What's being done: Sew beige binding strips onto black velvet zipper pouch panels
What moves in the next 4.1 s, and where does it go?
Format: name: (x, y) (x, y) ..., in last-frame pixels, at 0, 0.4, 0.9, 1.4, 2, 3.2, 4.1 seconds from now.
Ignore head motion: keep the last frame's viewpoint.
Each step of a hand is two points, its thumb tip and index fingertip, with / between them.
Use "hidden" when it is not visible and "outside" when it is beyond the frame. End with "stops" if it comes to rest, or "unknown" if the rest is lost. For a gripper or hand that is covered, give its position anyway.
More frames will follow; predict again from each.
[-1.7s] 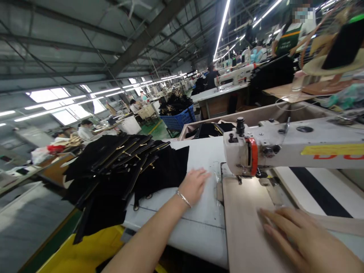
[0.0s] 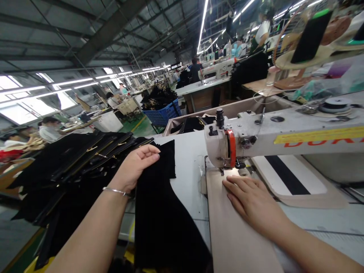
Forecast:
beige panel: (236, 227) (252, 231) (251, 231) (250, 231) (248, 216) (240, 194) (235, 179)
black velvet zipper panel: (162, 216) (211, 228) (209, 223) (210, 223) (208, 216) (202, 186) (197, 161)
left hand: (163, 157)/(162, 154) (218, 182)/(221, 179) (217, 178)/(218, 176) (220, 184)/(225, 182) outside/(234, 268) (225, 238)/(237, 230) (218, 190)/(225, 189)
right hand: (231, 196)/(224, 183) (232, 196)/(225, 181) (229, 198)/(224, 180) (230, 198)/(225, 182) (257, 272)/(245, 242) (251, 241)/(236, 216) (239, 206)/(230, 191)

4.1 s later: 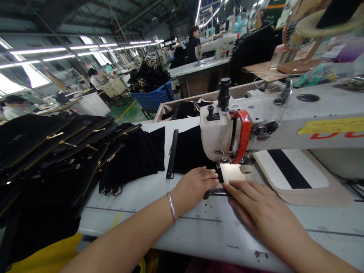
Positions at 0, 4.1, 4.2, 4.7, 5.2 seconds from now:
beige panel with striped face: (290, 170) (232, 226) (232, 227) (230, 216) (227, 213)
left hand: (212, 186)/(220, 184) (220, 190)/(225, 177) (220, 190)/(225, 177) (173, 176)/(179, 161) (118, 160)/(123, 154)

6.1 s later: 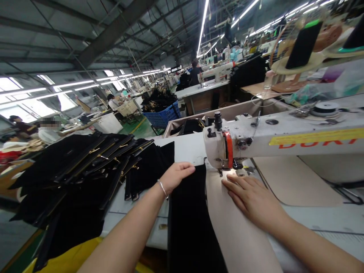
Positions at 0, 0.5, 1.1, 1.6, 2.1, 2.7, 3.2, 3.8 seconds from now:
beige panel with striped face: (239, 227) (249, 232) (250, 231) (248, 231) (247, 217) (243, 208) (241, 201) (238, 190)
black velvet zipper panel: (191, 224) (208, 230) (209, 230) (208, 230) (204, 217) (205, 207) (202, 198) (200, 179)
left hand: (197, 171)/(198, 176) (218, 180)/(219, 179) (220, 190)/(225, 185) (222, 204)/(226, 194) outside/(237, 272) (227, 218)/(233, 199) (226, 253)/(234, 252) (222, 217)/(230, 215)
right hand: (232, 196)/(223, 183) (231, 197)/(225, 181) (231, 198)/(225, 182) (235, 207)/(228, 190) outside/(241, 253) (251, 258)/(238, 233) (253, 259)/(238, 235) (249, 235)/(233, 212)

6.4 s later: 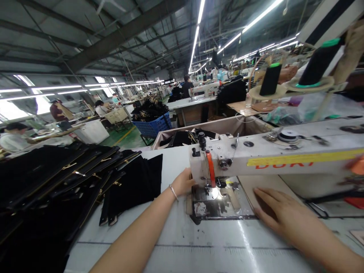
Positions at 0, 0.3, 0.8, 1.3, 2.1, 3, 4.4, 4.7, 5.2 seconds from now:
beige panel: (267, 193) (271, 195) (245, 264) (224, 259) (218, 246) (216, 243) (237, 258) (235, 257) (234, 259)
black velvet zipper panel: (130, 188) (130, 188) (130, 188) (130, 188) (130, 188) (129, 185) (194, 254) stops
right hand: (259, 211)/(256, 192) (269, 213)/(252, 191) unknown

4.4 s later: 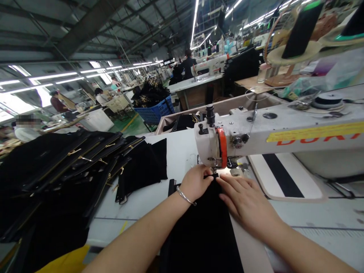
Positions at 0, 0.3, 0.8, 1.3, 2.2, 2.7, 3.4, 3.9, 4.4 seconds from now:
beige panel: (247, 235) (246, 235) (246, 236) (245, 234) (244, 223) (239, 212) (234, 198) (230, 185) (226, 176)
black velvet zipper panel: (202, 230) (202, 228) (202, 229) (202, 228) (199, 221) (198, 220) (194, 189) (192, 171) (187, 157)
left hand: (211, 178)/(213, 178) (211, 176)/(212, 175) (210, 174)/(211, 173) (212, 190)/(219, 185) outside (224, 232)/(230, 207) (218, 234)/(228, 230) (214, 208)/(222, 205) (211, 182)/(217, 183)
right hand: (223, 197)/(218, 180) (221, 198)/(217, 178) (221, 199)/(216, 180) (223, 199)/(218, 182) outside/(239, 263) unknown

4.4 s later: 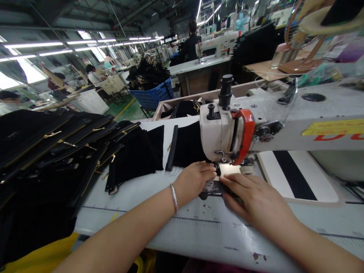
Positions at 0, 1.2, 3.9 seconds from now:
beige panel: (230, 171) (239, 167) hidden
left hand: (212, 177)/(218, 178) (208, 172)/(216, 166) (155, 169)/(158, 154)
right hand: (229, 194)/(222, 180) (238, 189)/(228, 179) unknown

